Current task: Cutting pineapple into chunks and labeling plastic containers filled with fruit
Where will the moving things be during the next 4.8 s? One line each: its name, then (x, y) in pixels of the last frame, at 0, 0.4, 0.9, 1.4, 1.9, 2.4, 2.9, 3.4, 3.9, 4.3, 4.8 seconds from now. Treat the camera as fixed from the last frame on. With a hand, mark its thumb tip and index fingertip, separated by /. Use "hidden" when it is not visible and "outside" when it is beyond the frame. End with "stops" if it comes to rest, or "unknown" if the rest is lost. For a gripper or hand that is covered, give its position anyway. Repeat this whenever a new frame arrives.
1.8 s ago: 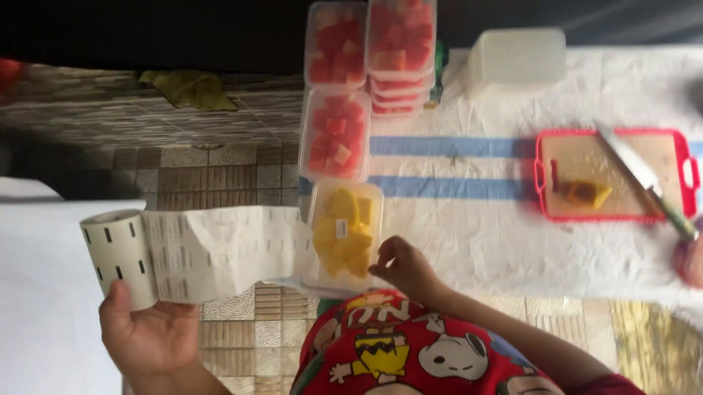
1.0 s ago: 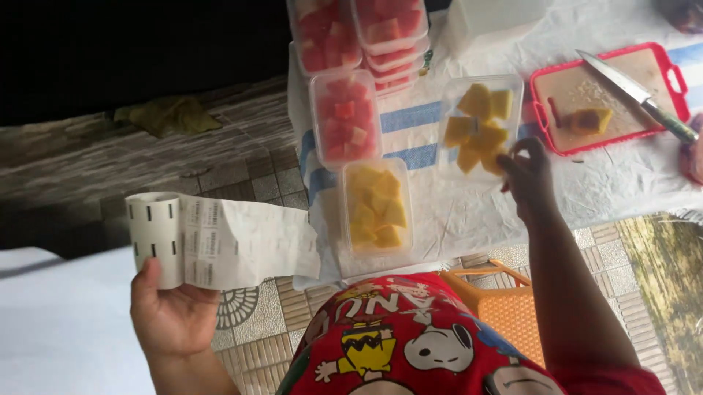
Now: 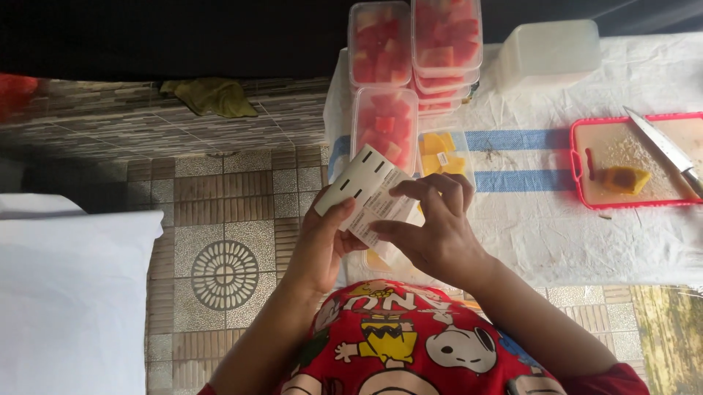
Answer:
roll of white labels: (368, 197) (319, 199) (212, 216) (217, 209) (207, 211) (231, 238) (295, 218) (338, 218) (277, 222) (237, 225) (242, 231)
clear container of pineapple: (384, 258) (384, 258) (384, 258) (384, 258) (432, 218) (449, 164) stops
small white label: hidden hidden (403, 226) (401, 221) (426, 219) (451, 160) stops
left hand: (348, 200)/(351, 193) (289, 188)/(294, 186) (180, 226)/(199, 219) (184, 224)/(205, 216) (169, 223)/(190, 210) (202, 245)/(214, 229) (273, 225)/(280, 213) (326, 224)/(327, 221) (240, 220)/(250, 212) (210, 239)/(224, 230) (209, 245)/(225, 234)
right hand: (377, 233)/(372, 225) (399, 232)/(403, 228) (405, 216)/(395, 194) (407, 207)/(432, 168) (455, 215)/(460, 211) (468, 150)/(483, 139) (420, 220)/(429, 194) (364, 242)/(358, 235) (395, 212)/(402, 212) (390, 220)/(400, 220) (393, 211)/(431, 192)

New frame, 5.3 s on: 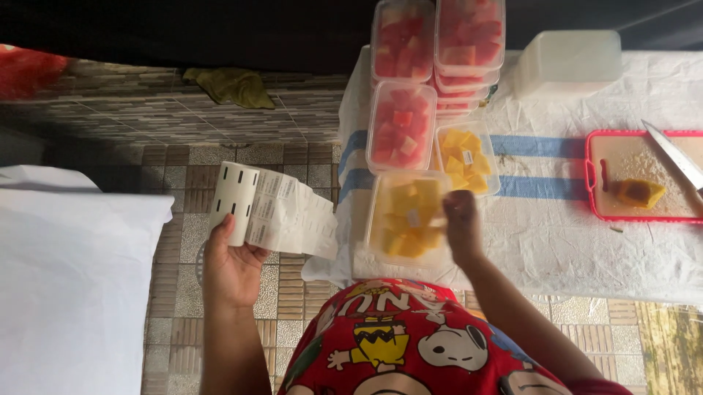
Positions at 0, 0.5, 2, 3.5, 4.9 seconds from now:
roll of white labels: (255, 208) (298, 216) (333, 223) (263, 215) (345, 225)
clear container of pineapple: (410, 216) (468, 159) (472, 159) (472, 159) hidden
clear container of pineapple: hidden (387, 217) (387, 217) (399, 224) (481, 151)
small white label: (413, 218) (474, 156) (474, 155) (474, 155) hidden
small white label: hidden hidden hidden (402, 224) (487, 149)
left hand: (226, 219)/(241, 211) (279, 222)/(285, 213) (303, 221)/(324, 227) (234, 222)/(250, 218) (332, 224)/(335, 230)
right hand: (448, 195)/(452, 196) (504, 135)/(506, 126) (372, 229)/(373, 231) (430, 216)/(438, 210) (379, 225)/(384, 223)

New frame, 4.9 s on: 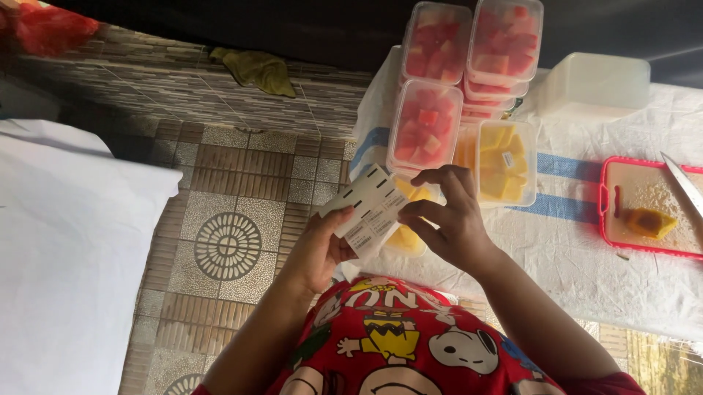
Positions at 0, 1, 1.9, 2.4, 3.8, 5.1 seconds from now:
roll of white labels: (365, 211) (286, 215) (290, 202) (333, 204) (323, 213) (287, 207)
clear container of pineapple: (409, 216) (409, 216) (480, 214) (516, 151) stops
small white label: hidden (407, 212) (482, 214) hidden (519, 151) (519, 151)
small white label: hidden hidden hidden hidden (412, 204) (404, 230)
left hand: (351, 209)/(353, 216) (262, 216)/(275, 216) (266, 203)/(279, 204) (318, 209)/(320, 209) (305, 209)/(303, 211) (265, 210)/(271, 204)
right hand: (400, 214)/(404, 213) (406, 217)/(439, 199) (515, 198)/(520, 192) (487, 150)/(503, 134) (414, 200)/(414, 199) (426, 230)/(432, 225)

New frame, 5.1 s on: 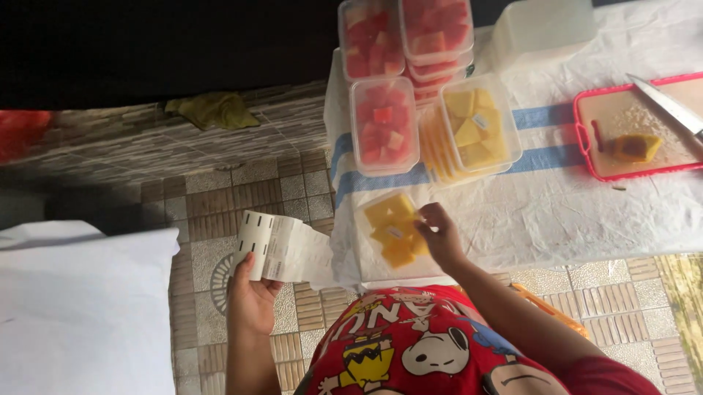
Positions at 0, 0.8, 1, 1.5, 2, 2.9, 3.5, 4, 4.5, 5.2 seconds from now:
roll of white labels: (271, 247) (351, 214) (353, 214) (332, 221) (286, 264) (281, 261) (278, 242) (280, 227) (327, 240) (373, 251)
clear container of pineapple: (395, 229) (489, 117) stops
clear container of watermelon: (383, 123) (383, 123) (383, 123) (383, 123) (383, 123) (383, 123) (377, 151) (405, 239) (413, 244) (413, 244)
small white label: (394, 232) (489, 111) stops
small white label: hidden hidden hidden hidden (383, 122) (384, 120) (378, 147) (406, 234) (403, 225) (403, 225)
left hand: (250, 257)/(256, 248) (338, 224)/(338, 217) (348, 216)/(349, 213) (317, 228)/(325, 227) (263, 278)/(270, 269) (256, 274)/(264, 263) (252, 249)/(265, 244) (257, 228)/(268, 227) (303, 246)/(315, 237) (363, 252)/(368, 245)
right hand: (417, 224)/(421, 217) (396, 213)/(394, 211) (359, 247)/(356, 238) (350, 236)/(361, 229) (387, 119)/(381, 118) (399, 134)/(413, 98) (416, 175)/(417, 175) (440, 255)/(438, 252) (437, 240)/(454, 233) (389, 274)/(387, 262)

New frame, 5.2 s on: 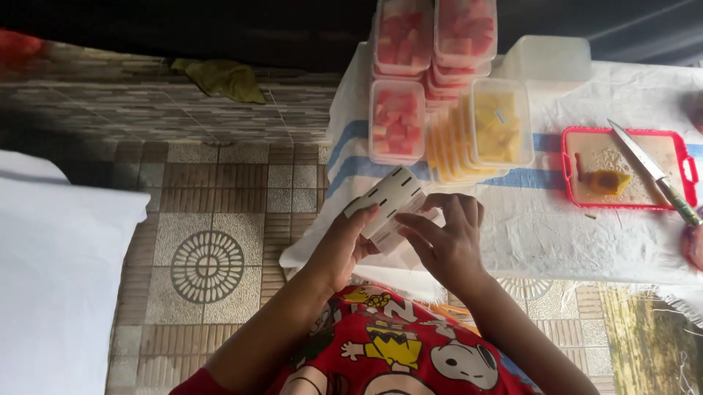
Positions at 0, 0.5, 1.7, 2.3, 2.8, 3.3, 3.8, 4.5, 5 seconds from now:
roll of white labels: (387, 206) (261, 144) (323, 31) outside (361, 4) (374, 38) (378, 18) outside (353, 1)
clear container of watermelon: (397, 121) (397, 121) (397, 121) (397, 121) (394, 142) (395, 234) (397, 223) stops
clear container of watermelon: hidden hidden hidden hidden hidden (405, 21) (405, 21) (405, 21) (392, 88)
small white label: hidden hidden (395, 129) (391, 140) (389, 149) (390, 241) (393, 209) stops
small white label: hidden hidden hidden hidden hidden hidden hidden (394, 116) (389, 133)
left hand: (378, 205)/(378, 206) (249, 142)/(267, 160) outside/(320, 21) outside outside/(363, 4) (375, 7)/(373, 37) (383, 7)/(379, 34) outside outside
right hand: (401, 227)/(401, 216) (249, 157)/(252, 149) (398, 128)/(404, 134) (395, 122)/(426, 137) (414, 175)/(419, 181) (420, 261)/(437, 270) (360, 12)/(375, 17) (394, 138)/(397, 139) (411, 154)/(415, 158)

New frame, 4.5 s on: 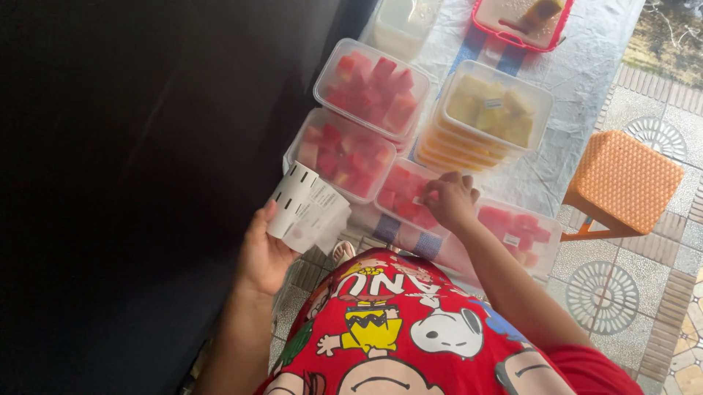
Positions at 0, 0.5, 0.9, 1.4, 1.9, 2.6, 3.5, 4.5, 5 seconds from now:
roll of white labels: (304, 207) (317, 212) (329, 209) (355, 213) (383, 221) (300, 230) (319, 218) (315, 228) (297, 237)
clear container of watermelon: (415, 196) (418, 203) (433, 214) (530, 239) stops
small white label: (420, 200) (418, 204) (432, 213) (532, 238) stops
left hand: (273, 193)/(297, 200) (284, 197)/(307, 204) (299, 190)/(320, 198) (330, 198)/(349, 203) (360, 207)/(379, 213) (271, 217)/(293, 219) (294, 217)/(316, 218) (291, 219)/(319, 229) (277, 228)/(303, 234)
right hand: (425, 202)/(426, 198) (436, 185)/(440, 183) (456, 198)/(452, 189) (540, 213)/(548, 189) (404, 236)/(400, 221) (419, 195)/(417, 196) (341, 230)/(332, 222) (326, 244)/(322, 239) (305, 254)/(296, 246)

